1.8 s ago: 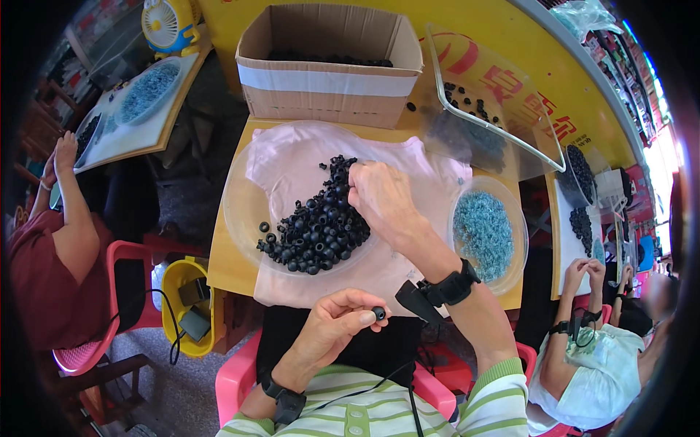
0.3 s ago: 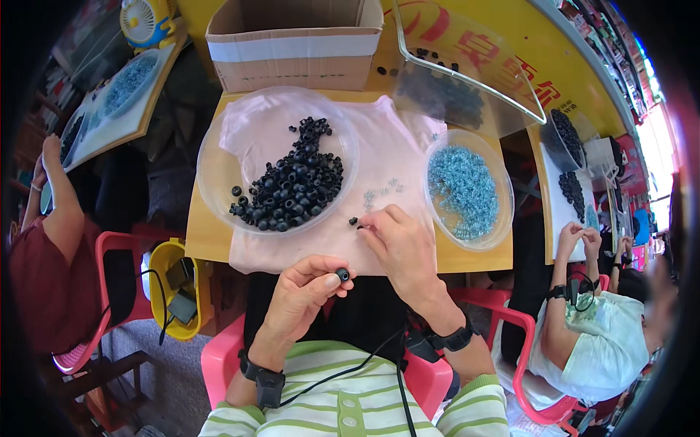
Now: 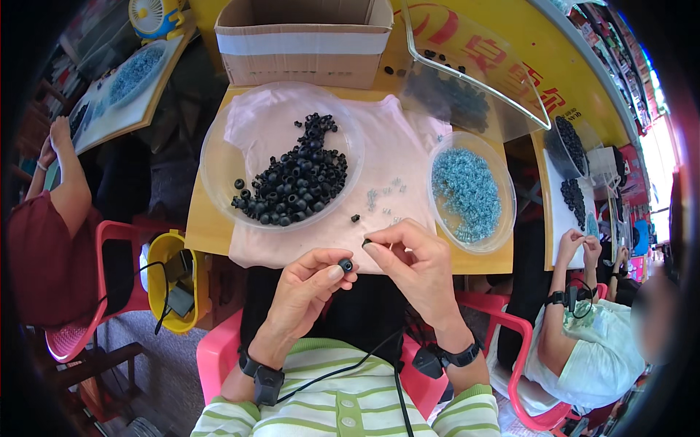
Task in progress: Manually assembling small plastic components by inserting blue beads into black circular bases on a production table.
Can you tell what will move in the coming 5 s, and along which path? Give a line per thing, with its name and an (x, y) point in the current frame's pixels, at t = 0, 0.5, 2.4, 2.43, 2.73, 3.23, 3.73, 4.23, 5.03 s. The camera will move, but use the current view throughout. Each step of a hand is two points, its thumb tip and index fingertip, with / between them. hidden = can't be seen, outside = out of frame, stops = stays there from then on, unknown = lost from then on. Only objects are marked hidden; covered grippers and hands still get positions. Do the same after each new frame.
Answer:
black round base: (346, 265) (360, 272) hidden hidden hidden hidden hidden hidden hidden
small black cap: (366, 243) (368, 267) hidden hidden hidden hidden hidden hidden hidden
black round base: hidden hidden hidden hidden (322, 196) (365, 254) (356, 249) (359, 252) (348, 243)
left hand: (336, 268)/(344, 256) (352, 282)/(355, 266) (301, 180)/(304, 163) (299, 180)/(303, 162) (317, 204)/(321, 185) (349, 254)/(366, 240) (344, 251)/(356, 236) (350, 256)/(357, 239) (342, 247)/(345, 232)
right hand: (370, 252)/(374, 241) (372, 274)/(374, 266) (399, 247)/(394, 236) (398, 246)/(392, 235) (392, 247)/(393, 240) (390, 266)/(386, 256) (390, 244)/(392, 234) (376, 258)/(382, 255) (362, 253)/(368, 243)

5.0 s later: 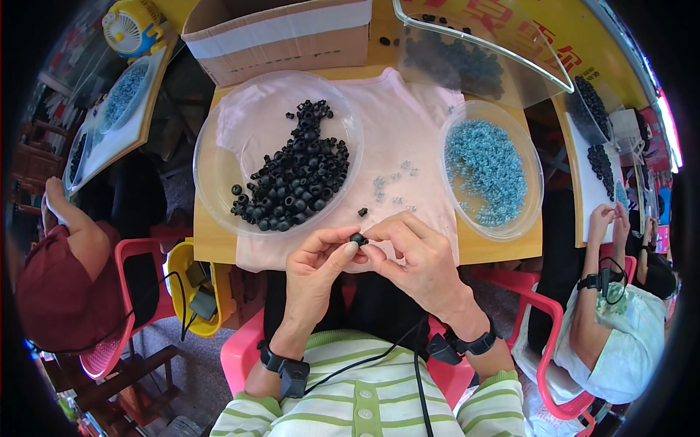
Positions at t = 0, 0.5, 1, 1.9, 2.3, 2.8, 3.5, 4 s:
black round base: (358, 239) (356, 240) (353, 243) (384, 279) (378, 269) (378, 260) (391, 283) (394, 285)
small black cap: hidden (412, 219) (414, 220) (418, 223) (418, 223) (418, 222) (401, 285) hidden
left hand: (351, 245)/(354, 228) (350, 248)/(355, 232) (347, 248)/(352, 233) (375, 287)/(382, 267) (368, 273)/(376, 258) (371, 265)/(377, 251) (382, 290)/(387, 273) (382, 290)/(381, 286)
right hand: (373, 250)/(378, 239) (417, 225)/(422, 220) (405, 240)/(406, 229) (400, 288)/(398, 281) (395, 287)/(392, 269) (416, 230)/(423, 223) (406, 288)/(404, 279) (401, 296)/(405, 274)

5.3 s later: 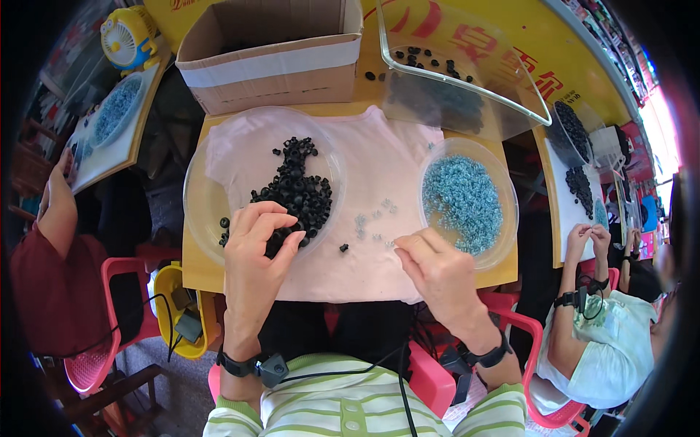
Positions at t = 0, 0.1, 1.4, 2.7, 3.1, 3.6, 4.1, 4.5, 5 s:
small black cap: (343, 248) (343, 248) (343, 248) (351, 275) (364, 311) hidden hidden hidden hidden
black round base: (295, 228) (310, 248) (364, 309) (341, 297) (359, 311) (370, 315) (412, 214) hidden hidden
translucent blue bead: hidden hidden (371, 308) (342, 296) hidden hidden hidden hidden hidden
left hand: (294, 236)/(289, 221) (308, 263)/(301, 249) (360, 316)/(362, 297) (334, 303)/(335, 289) (352, 319)/(353, 301) (358, 320)/(361, 307) (344, 252)/(350, 232) (303, 221)/(308, 203) (293, 218)/(298, 204)
right hand: (404, 255)/(404, 246) (402, 256)/(401, 248) (377, 310)/(378, 301) (358, 280)/(357, 272) (372, 314)/(366, 305) (379, 321)/(378, 307) (419, 225)/(431, 216) (486, 73)/(504, 64) (380, 249)/(382, 241)

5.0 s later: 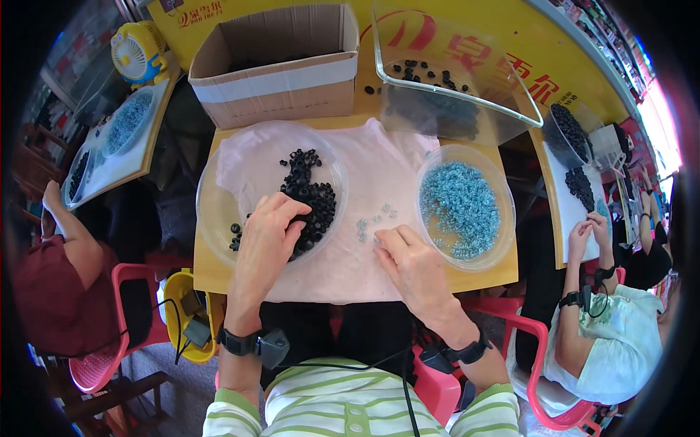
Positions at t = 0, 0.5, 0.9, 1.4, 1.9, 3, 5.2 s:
black round base: hidden hidden hidden (317, 211) (359, 276) stops
left hand: (299, 223)/(303, 210) (300, 223)/(303, 211) (300, 200)/(302, 186) (312, 219)/(315, 199) (349, 280)/(362, 265) (352, 281)/(357, 267) (350, 283)/(353, 269)
right hand: (381, 252)/(383, 244) (388, 261)/(393, 258) (396, 269)/(390, 255) (394, 271)/(387, 258) (394, 263)/(389, 253) (375, 281)/(379, 278) (390, 270)/(390, 261)

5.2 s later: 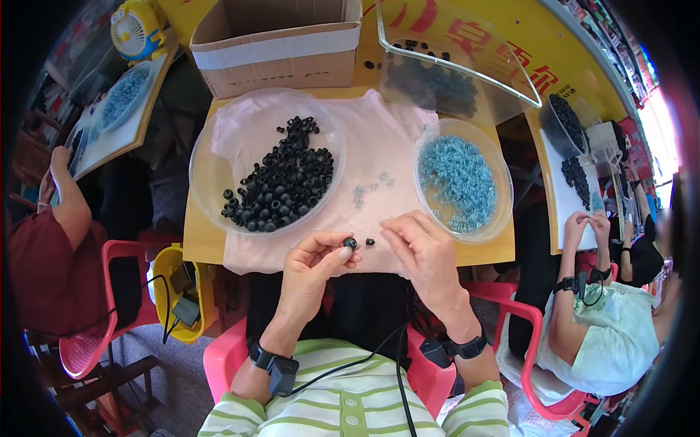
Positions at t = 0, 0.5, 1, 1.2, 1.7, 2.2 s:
black round base: (350, 244) (351, 243) (368, 257) (369, 260) (373, 259) (381, 214)
small black cap: (370, 241) (373, 246) (377, 251) (377, 254) hidden hidden
left hand: (346, 253)/(349, 238) (344, 250)/(349, 236) (361, 267)/(365, 250) (362, 271)/(366, 253) (360, 269)/(366, 254) (353, 231)/(358, 210)
right hand: (387, 239)/(388, 230) (383, 254)/(379, 242) (385, 254)/(380, 245) (384, 258)/(379, 249) (382, 271)/(382, 247) (394, 223)/(393, 206)

